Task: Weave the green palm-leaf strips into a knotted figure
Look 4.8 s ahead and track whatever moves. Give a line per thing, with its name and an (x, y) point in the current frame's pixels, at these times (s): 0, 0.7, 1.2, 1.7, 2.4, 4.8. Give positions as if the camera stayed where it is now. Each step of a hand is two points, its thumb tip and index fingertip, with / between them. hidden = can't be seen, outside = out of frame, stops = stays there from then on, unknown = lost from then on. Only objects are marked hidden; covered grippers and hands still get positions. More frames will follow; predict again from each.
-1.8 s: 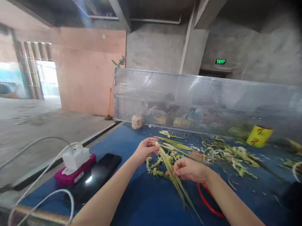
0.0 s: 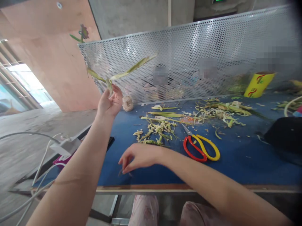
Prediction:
bunch of green palm-leaf strips: (116, 77) (50, 67) (92, 48) (118, 54) (149, 117) (165, 102)
thin brown tying strand: (121, 171) (128, 136) hidden hidden hidden hidden
left hand: (108, 86)/(115, 82) (96, 86)/(100, 82) (100, 82)/(102, 80) (107, 79)/(108, 76) (125, 102)/(124, 99) (139, 94)/(140, 92)
right hand: (127, 170)/(127, 171) (136, 131)/(132, 135) (111, 181)/(110, 182) (89, 178)/(86, 174) (153, 122)/(153, 125) (103, 216)/(100, 213)

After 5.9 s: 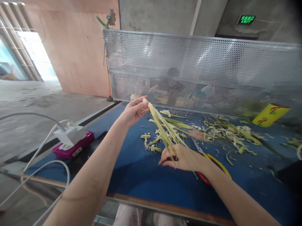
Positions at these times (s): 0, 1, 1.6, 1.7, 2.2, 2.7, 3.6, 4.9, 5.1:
bunch of green palm-leaf strips: (164, 129) (165, 135) (164, 131) (163, 130) (164, 125) (169, 116) (169, 122) (161, 120) (168, 123)
left hand: (146, 104)/(147, 97) (150, 110)/(149, 103) (150, 107)/(145, 100) (149, 107)/(145, 100) (148, 105)/(144, 101) (175, 129)/(172, 119) (178, 130)/(176, 129) (166, 123)/(163, 125) (171, 128)/(169, 129)
right hand: (164, 163)/(159, 165) (172, 135)/(159, 140) (169, 138)/(167, 147) (169, 138)/(167, 147) (171, 135)/(176, 145) (174, 131)/(176, 139) (174, 131)/(175, 140) (176, 145)/(173, 145) (177, 139)/(174, 140)

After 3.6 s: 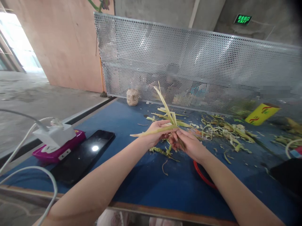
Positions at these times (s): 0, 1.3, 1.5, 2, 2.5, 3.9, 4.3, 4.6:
bunch of green palm-leaf strips: (170, 121) (161, 119) (168, 122) (172, 125) (174, 125) (172, 123) (170, 121) (172, 123)
left hand: (181, 129)/(178, 128) (166, 122)/(163, 124) (172, 128)/(169, 128) (175, 133)/(172, 134) (177, 134)/(164, 116) (178, 129)/(177, 130) (177, 127)/(171, 120) (177, 129)/(169, 118)
right hand: (176, 130)/(176, 140) (177, 146)/(174, 145) (177, 139)/(174, 139) (174, 139)/(172, 140) (175, 136)/(174, 140) (179, 134)/(177, 136) (179, 136)/(176, 137) (185, 132)/(180, 131)

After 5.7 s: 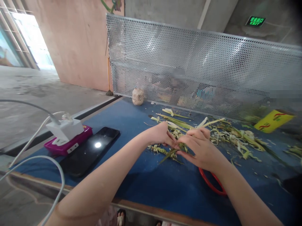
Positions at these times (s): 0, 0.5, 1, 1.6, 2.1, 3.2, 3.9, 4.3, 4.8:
bunch of green palm-leaf strips: (183, 142) (180, 144) (180, 143) (184, 142) (188, 140) (186, 143) (189, 139) stops
left hand: (181, 151)/(178, 138) (176, 152)/(165, 119) (178, 150)/(170, 123) (178, 145)/(170, 119) (176, 135)/(170, 116) (174, 141)/(174, 121) (183, 140)/(183, 113) (179, 135)/(185, 112) (180, 134)/(186, 111)
right hand: (179, 150)/(179, 144) (176, 145)/(177, 146) (175, 148)/(176, 144) (176, 143)/(177, 140) (179, 138)/(181, 136) (178, 141)/(180, 144) (182, 137)/(184, 140) (181, 136)/(184, 138) (178, 139)/(183, 140)

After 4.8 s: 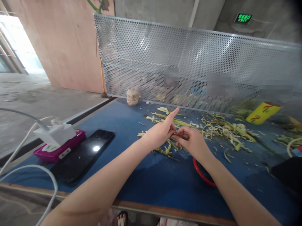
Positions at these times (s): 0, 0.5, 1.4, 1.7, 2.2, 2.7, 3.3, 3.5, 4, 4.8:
bunch of green palm-leaf strips: (182, 136) (184, 138) (183, 138) (184, 138) (185, 138) (187, 134) (188, 132) (188, 133) (188, 134) (186, 141)
left hand: (173, 132)/(178, 109) (176, 129)/(177, 103) (176, 129)/(179, 104) (179, 130)/(175, 102) (175, 129)/(179, 105) (177, 132)/(176, 106) (178, 130)/(176, 103) (179, 132)/(173, 103) (176, 130)/(172, 106) (176, 134)/(169, 110)
right hand: (172, 136)/(176, 137) (178, 131)/(175, 128) (176, 132)/(175, 131) (177, 131)/(176, 131) (178, 129)/(177, 129) (179, 130)/(177, 130) (178, 131)/(179, 130) (180, 130)/(179, 130) (181, 131)/(179, 131) (182, 136)/(175, 133)

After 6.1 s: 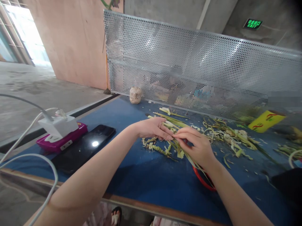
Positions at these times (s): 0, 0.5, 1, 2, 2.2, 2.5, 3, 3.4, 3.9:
bunch of green palm-leaf strips: (185, 150) (179, 146) (178, 146) (180, 152) (179, 152) (179, 153) (182, 154) (183, 153) (184, 150)
left hand: (172, 140)/(168, 119) (170, 139)/(164, 115) (170, 138)/(167, 121) (170, 140)/(175, 126) (171, 140)/(176, 129) (172, 143)/(177, 132) (173, 145)/(172, 128) (175, 145)/(178, 131) (172, 139)/(168, 123)
right hand: (178, 139)/(173, 139) (177, 138)/(173, 136) (175, 140)/(173, 131) (176, 141)/(176, 133) (176, 142)/(177, 135) (176, 143)/(173, 134) (177, 141)/(174, 131) stops

